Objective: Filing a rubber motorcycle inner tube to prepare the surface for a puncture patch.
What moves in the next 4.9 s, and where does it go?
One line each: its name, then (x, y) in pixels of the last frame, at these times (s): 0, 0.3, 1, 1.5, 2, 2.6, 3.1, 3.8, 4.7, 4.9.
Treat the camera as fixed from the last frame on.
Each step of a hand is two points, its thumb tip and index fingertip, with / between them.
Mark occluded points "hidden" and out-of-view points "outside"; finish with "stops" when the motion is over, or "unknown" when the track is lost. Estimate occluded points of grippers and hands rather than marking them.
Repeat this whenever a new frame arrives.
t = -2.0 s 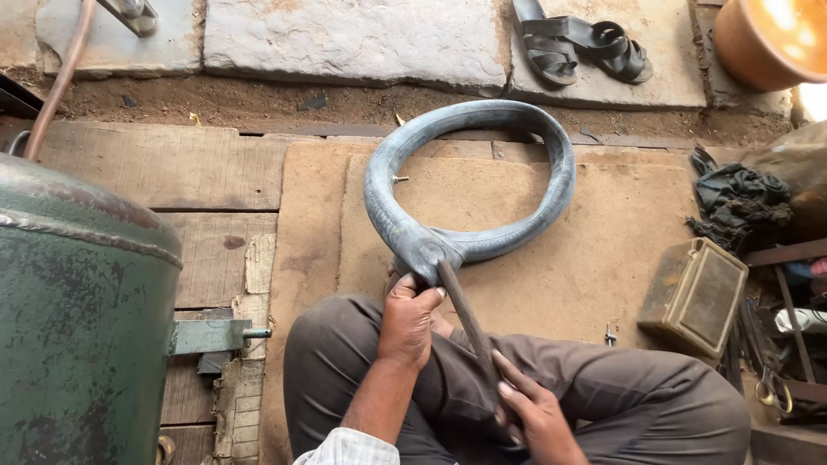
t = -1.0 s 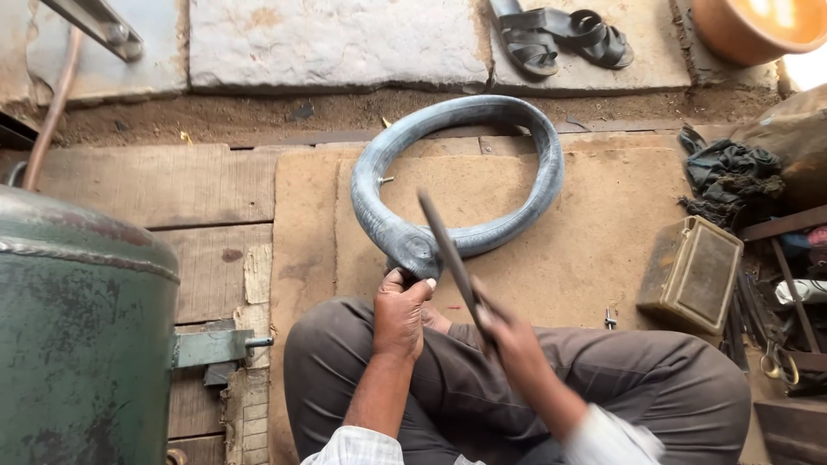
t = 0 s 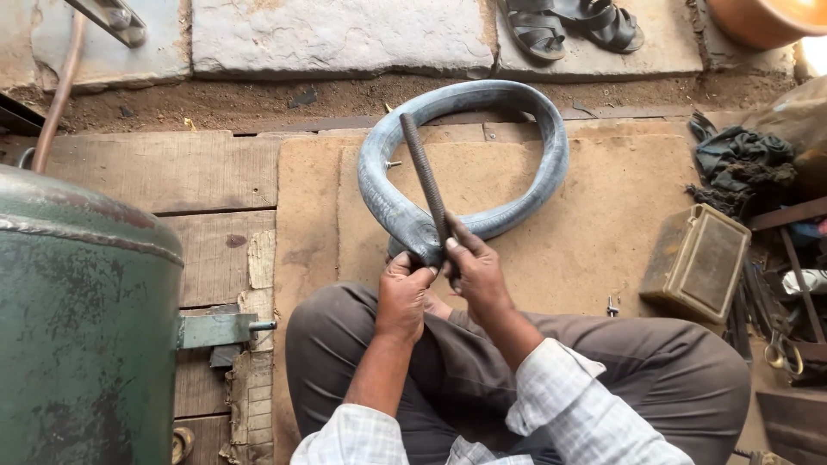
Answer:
long metal file: (428, 185) (465, 306) (444, 267) (459, 299) (468, 289) (466, 297) (459, 261) (462, 300) (428, 181) (466, 289)
right hand: (450, 250)/(446, 224) (494, 350)/(486, 320) (468, 312)/(461, 284) (487, 348)/(479, 315) (500, 339)/(490, 312) (500, 346)/(490, 314) (485, 305)/(476, 275) (487, 349)/(479, 318) (450, 247)/(445, 219) (489, 337)/(483, 308)

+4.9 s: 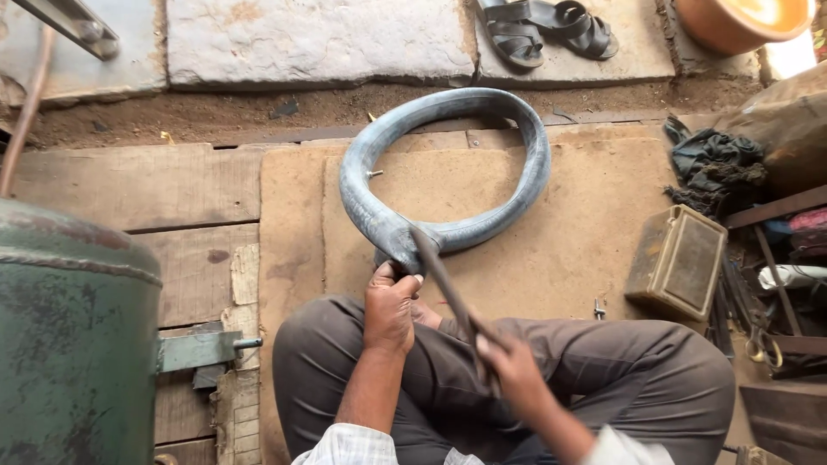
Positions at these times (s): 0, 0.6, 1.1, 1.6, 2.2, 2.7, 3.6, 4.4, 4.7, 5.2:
long metal file: (451, 297) (446, 300) (425, 241) (406, 201) (425, 197) (401, 216) (479, 228) (486, 246) stops
left hand: (418, 276)/(419, 261) (416, 275)/(417, 261) (409, 275)/(411, 259) (410, 277)/(411, 268) (414, 280)/(415, 264) (415, 277)/(418, 263) (407, 268)/(411, 262) (399, 256)/(415, 262) stops
right hand: (476, 343)/(469, 315) (477, 344)/(466, 318) (451, 291)/(444, 261) (431, 254)/(426, 228) (447, 249)/(442, 225) (429, 261)/(423, 233) (492, 254)/(493, 253) (418, 260)/(421, 254) (420, 249)/(424, 246) (472, 268)/(481, 280)

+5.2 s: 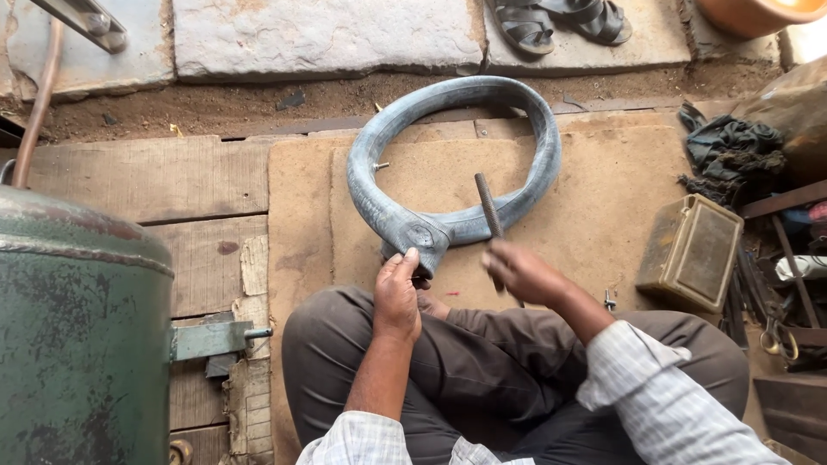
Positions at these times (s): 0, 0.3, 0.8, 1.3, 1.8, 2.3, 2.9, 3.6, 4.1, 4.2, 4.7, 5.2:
grey rubber inner tube: (390, 220) (392, 221) (398, 225) (405, 209) (404, 213) (405, 217) (402, 219) (415, 209) stops
olive tin box with hinged lid: (691, 253) (691, 253) (695, 257) (691, 250) (670, 239) (667, 236) (687, 236) (698, 235) stops
left hand: (411, 250)/(423, 256) (415, 252)/(423, 257) (407, 239)/(424, 247) (395, 220)/(411, 213) (386, 224)/(408, 214) (389, 226)/(412, 220) (386, 227)/(407, 219) (405, 224)/(420, 211) stops
right hand: (482, 260)/(492, 272) (542, 216)/(539, 192) (666, 229)/(683, 218) (663, 254)/(743, 252) (648, 256)/(711, 223) (662, 248)/(711, 225) (767, 241)/(774, 229) (697, 246)/(690, 239) (671, 239)/(670, 229) (673, 244)/(680, 241) (653, 224)/(672, 195) (740, 201)/(748, 202)

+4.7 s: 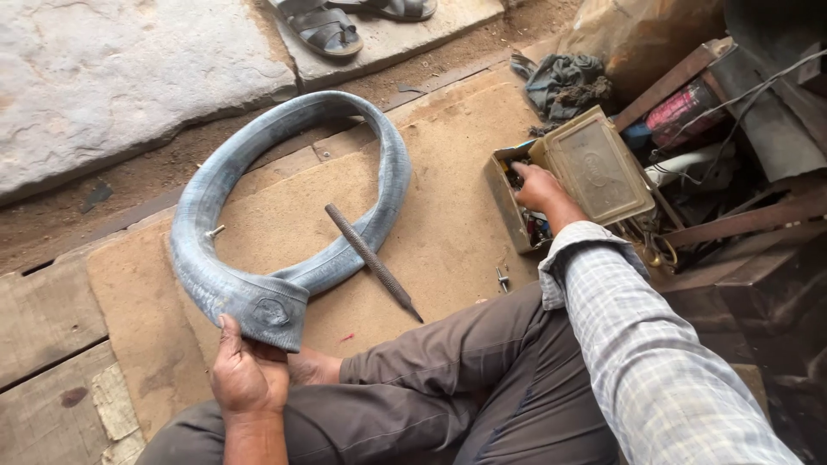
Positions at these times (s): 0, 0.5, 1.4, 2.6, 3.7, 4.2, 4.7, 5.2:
grey rubber inner tube: (230, 294) (230, 294) (230, 315) (231, 320) (235, 318) (237, 317) (235, 316) (232, 312)
small crumpled glue tube: hidden (561, 159) (440, 248) (476, 227) (367, 335) (379, 322) hidden hidden
left hand: (217, 317)/(244, 292) (219, 315)/(246, 290) (211, 340)/(239, 317) (210, 340)/(242, 313) (218, 344)/(246, 316) (221, 341)/(248, 317) (225, 337)/(252, 312) (264, 333)/(267, 317)
right hand: (508, 196)/(515, 163) (561, 155)/(569, 152) (433, 241)/(432, 232) (477, 237)/(474, 221) (382, 325)/(367, 313) (389, 303)/(377, 302) (476, 229)/(488, 206) (381, 295)/(393, 277)

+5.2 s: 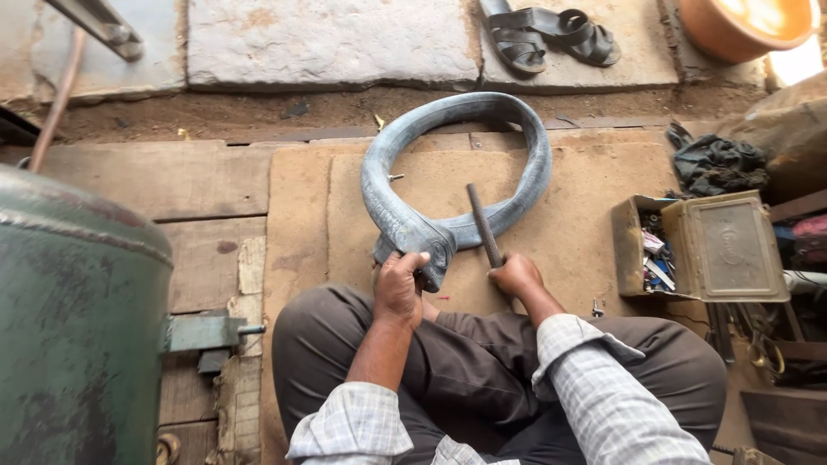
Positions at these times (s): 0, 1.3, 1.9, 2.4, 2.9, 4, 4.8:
grey rubber inner tube: (402, 225) (393, 227) (396, 227) (398, 224) (398, 224) (390, 230) (381, 235)
long metal file: (490, 243) (430, 200) (443, 198) (432, 190) (431, 225) (433, 268) (388, 197)
left hand: (421, 252)/(423, 241) (428, 273)/(426, 244) (430, 272)/(429, 244) (430, 272)/(432, 246) (427, 271)/(428, 244) (423, 272)/(422, 243) (404, 274)/(405, 251)
right hand: (490, 274)/(504, 264) (453, 259)/(451, 231) (463, 258)/(461, 231) (450, 257)/(445, 230) (452, 283)/(450, 252) (459, 320)/(453, 291) (424, 262)/(419, 235)

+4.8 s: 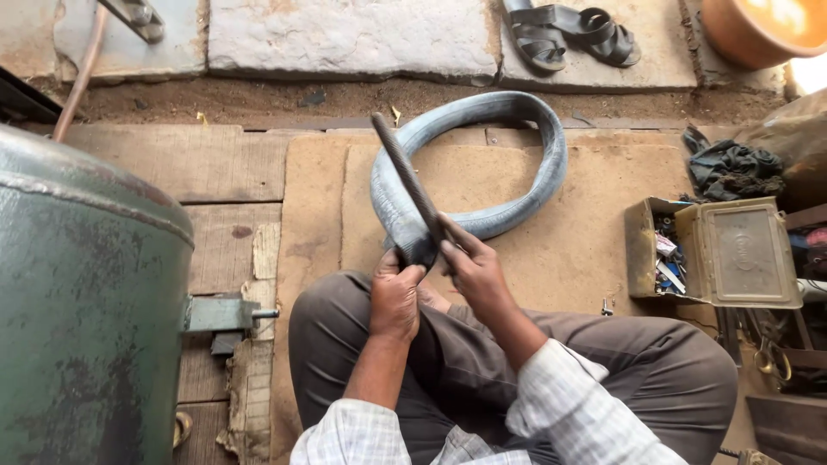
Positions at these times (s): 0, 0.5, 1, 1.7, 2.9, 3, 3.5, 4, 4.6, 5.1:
long metal file: (412, 185) (411, 197) (434, 242) (425, 181) (429, 190) (463, 185) (611, 146) (465, 244) (411, 199) (436, 236)
left hand: (424, 262)/(426, 239) (424, 262)/(429, 239) (424, 265)/(427, 239) (427, 268)/(433, 240) (431, 264)/(433, 246) (428, 267)/(428, 238) (392, 240)/(410, 231) (394, 240)/(412, 234) (404, 241)/(418, 243) (400, 242)/(417, 242)
right hand: (445, 252)/(440, 224) (444, 260)/(441, 231) (464, 294)/(458, 265) (451, 242)/(447, 216) (453, 242)/(451, 217) (470, 234)/(465, 222) (559, 237)/(545, 209) (481, 277)/(469, 266) (435, 249)/(434, 220) (459, 291)/(458, 259)

